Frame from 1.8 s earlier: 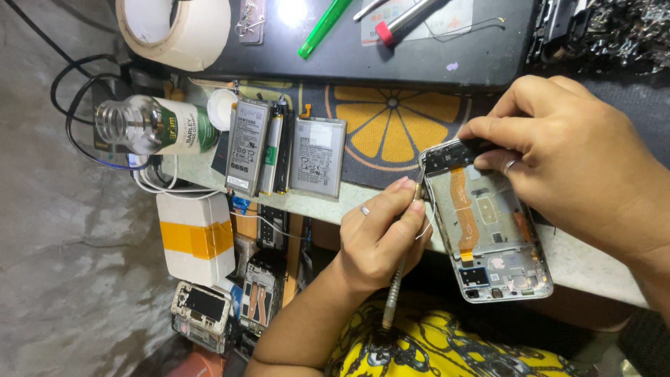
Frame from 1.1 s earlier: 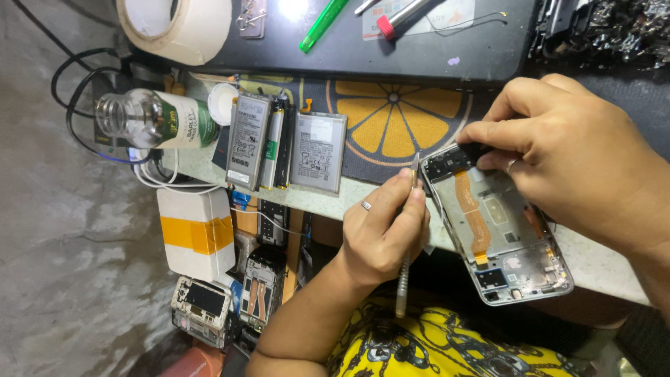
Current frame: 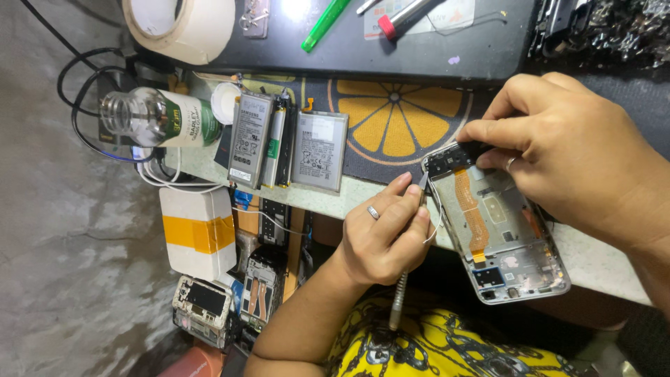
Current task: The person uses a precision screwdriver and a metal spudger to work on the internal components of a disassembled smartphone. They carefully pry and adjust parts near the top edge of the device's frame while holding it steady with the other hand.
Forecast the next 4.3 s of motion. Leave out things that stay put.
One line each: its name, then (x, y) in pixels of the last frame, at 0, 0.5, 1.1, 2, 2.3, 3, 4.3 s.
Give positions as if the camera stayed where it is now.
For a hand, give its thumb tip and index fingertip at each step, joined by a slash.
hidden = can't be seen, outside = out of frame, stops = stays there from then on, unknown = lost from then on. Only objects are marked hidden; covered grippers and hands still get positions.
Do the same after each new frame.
disassembled smartphone frame: (496, 223) (493, 222) (495, 219) (491, 213) (493, 210) (503, 209) (505, 205)
metal blade spudger: (408, 253) (401, 254) (404, 239) (402, 243) (388, 238) outside (473, 37)
red-capped precision screwdriver: (422, 4) (422, 4) (422, 4) (422, 4) (422, 4) (422, 4) (407, 119)
black plastic phone speaker cover: (454, 159) (453, 157) (456, 155) (465, 148) (467, 144) (446, 143) (447, 142)
left hand: (428, 211)/(421, 209) (427, 216)/(422, 210) (425, 201)/(421, 196) (429, 200)/(419, 197) (424, 193)/(414, 190) (449, 56)/(440, 25) (394, 140)/(410, 113)
right hand: (491, 164)/(468, 135) (488, 162)/(469, 135) (490, 161)/(473, 130) (519, 133)/(506, 105) (504, 144)/(504, 110) (504, 137)/(472, 118) (482, 134)/(471, 109)

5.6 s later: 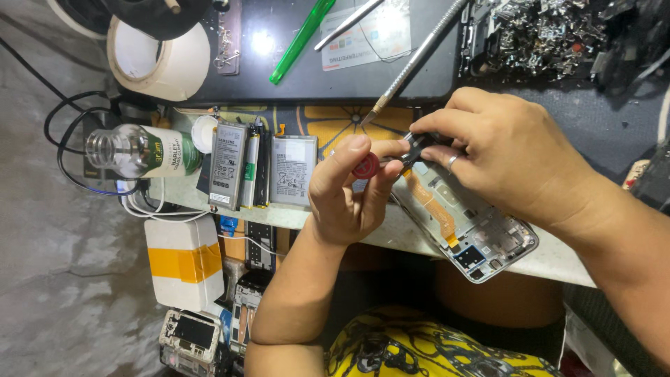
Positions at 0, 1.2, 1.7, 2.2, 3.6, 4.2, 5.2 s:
red-capped precision screwdriver: (385, 159) (387, 159) (376, 178) (365, 151) (344, 161) (369, 162) (353, 160)
black plastic phone speaker cover: (416, 149) (421, 146) (416, 150) (410, 155) (402, 159) (408, 152) (404, 156)
left hand: (393, 168)/(358, 139) (399, 167)/(370, 153) (395, 176)/(353, 168) (386, 157)/(323, 129) (376, 160)/(294, 150) (393, 162)/(336, 151) (378, 158)/(315, 150)
right hand: (427, 155)/(420, 129) (431, 155)/(421, 130) (430, 155)/(422, 131) (428, 152)/(423, 131) (466, 112)/(470, 116) (437, 156)/(439, 141) (442, 153)/(434, 144)

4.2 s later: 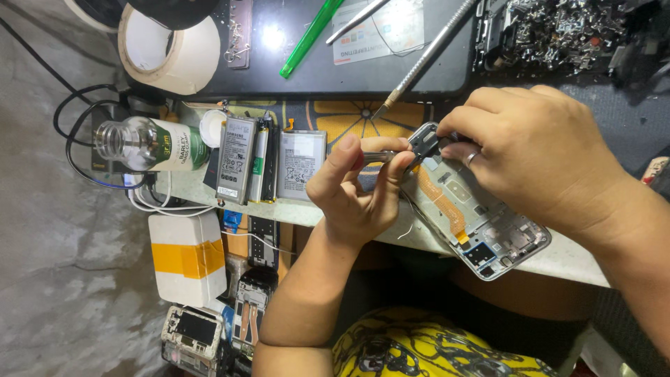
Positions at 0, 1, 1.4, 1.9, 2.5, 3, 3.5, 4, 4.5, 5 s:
red-capped precision screwdriver: (382, 156) (366, 154) (387, 159) (415, 174) (371, 154) (389, 165) (390, 164) (386, 161) (402, 149) (404, 154)
left hand: (405, 157)/(351, 144) (391, 153)/(329, 142) (402, 158)/(355, 150) (426, 170)/(424, 174) (399, 158)/(339, 137) (408, 163)/(362, 156) (413, 158)/(369, 154) (414, 160)/(374, 155) (421, 152)/(396, 125) (425, 160)/(395, 138)
right hand: (450, 152)/(453, 136) (455, 149)/(448, 139) (453, 148)/(437, 135) (463, 148)/(437, 139) (458, 147)/(443, 141) stops

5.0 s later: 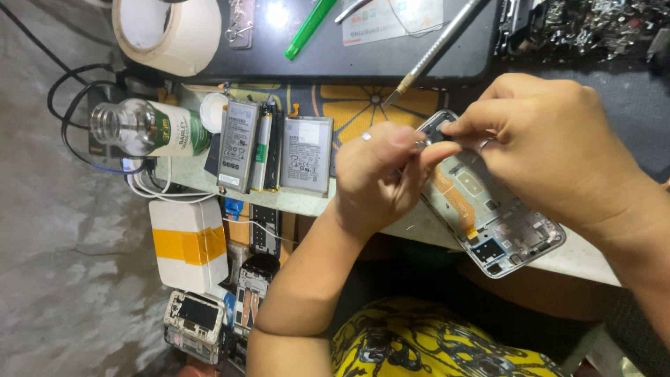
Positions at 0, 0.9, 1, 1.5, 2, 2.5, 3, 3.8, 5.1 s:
metal blade spudger: (435, 47) (435, 47) (435, 47) (461, 29) (337, 135) (336, 212) (355, 233) (361, 233) (384, 246)
red-capped precision screwdriver: (417, 143) (379, 152) (421, 159) (575, 17) (523, 40) (446, 108) (435, 107) stops
black plastic phone speaker cover: (435, 132) (429, 140) (428, 140) (427, 144) (427, 144) (427, 144) (416, 146) (419, 144) (404, 157)
left hand: (438, 149)/(410, 126) (414, 157)/(357, 158) (434, 177)/(387, 164) (415, 84)/(432, 46) (383, 147)/(370, 106) (386, 195)/(375, 183) (401, 190)/(384, 187) (404, 186)/(387, 186) (412, 198)/(401, 199)
right hand: (473, 136)/(459, 127) (450, 155)/(453, 107) (452, 150)/(447, 122) (538, 40)/(503, 54) (502, 77)/(479, 79) (477, 113)/(467, 100) (450, 145)/(458, 120) (454, 149)/(459, 115) (428, 167)/(406, 134)

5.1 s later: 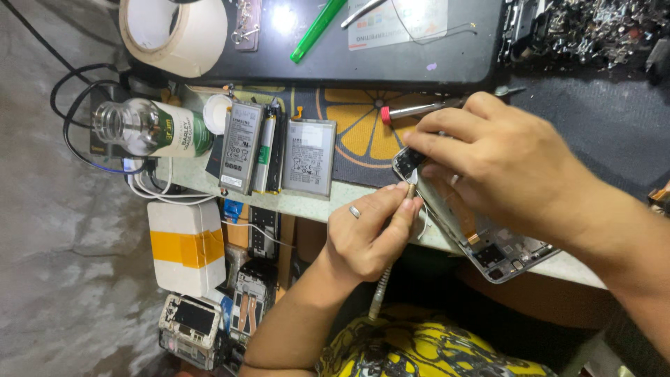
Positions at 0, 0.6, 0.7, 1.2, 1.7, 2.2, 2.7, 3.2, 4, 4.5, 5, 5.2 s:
left hand: (419, 201)/(408, 201) (420, 206)/(411, 218) (419, 205)/(410, 217) (415, 205)/(405, 217) (416, 209)/(408, 221) (410, 206)/(402, 218) (411, 205)/(403, 216) (412, 207)/(404, 217) (413, 204)/(402, 217) (414, 206)/(406, 215) (410, 203)/(400, 215) (407, 202)/(400, 212)

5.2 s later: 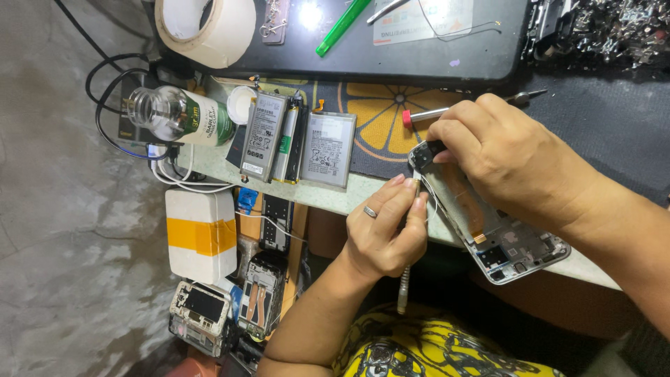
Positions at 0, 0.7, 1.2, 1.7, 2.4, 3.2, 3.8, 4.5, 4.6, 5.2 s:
disassembled smartphone frame: (487, 205) (491, 203) (496, 202) (494, 205) (495, 204) (497, 208) (497, 208) (501, 202) stops
metal blade spudger: (409, 243) (408, 235) (411, 236) (413, 236) (414, 236) (417, 237) (419, 236) (431, 239) stops
black plastic phone speaker cover: (426, 154) (426, 154) (448, 146) (448, 147) (468, 167) (456, 136) (455, 135) (491, 82) (487, 85) hidden
left hand: (425, 194)/(417, 203) (419, 190)/(416, 196) (422, 191)/(421, 192) (422, 193)/(422, 191) (424, 195)/(422, 190) (426, 195)/(424, 189) (435, 197)/(437, 187) (462, 200)/(454, 176) (465, 201)/(456, 177) (460, 199)/(453, 180)
right hand: (450, 155)/(438, 132) (454, 156)/(434, 131) (479, 154)/(460, 119) (483, 148)/(475, 126) (508, 152)/(483, 143) (490, 132)/(474, 112) (485, 149)/(470, 123) (521, 101)/(506, 82) (523, 105)/(502, 77) outside

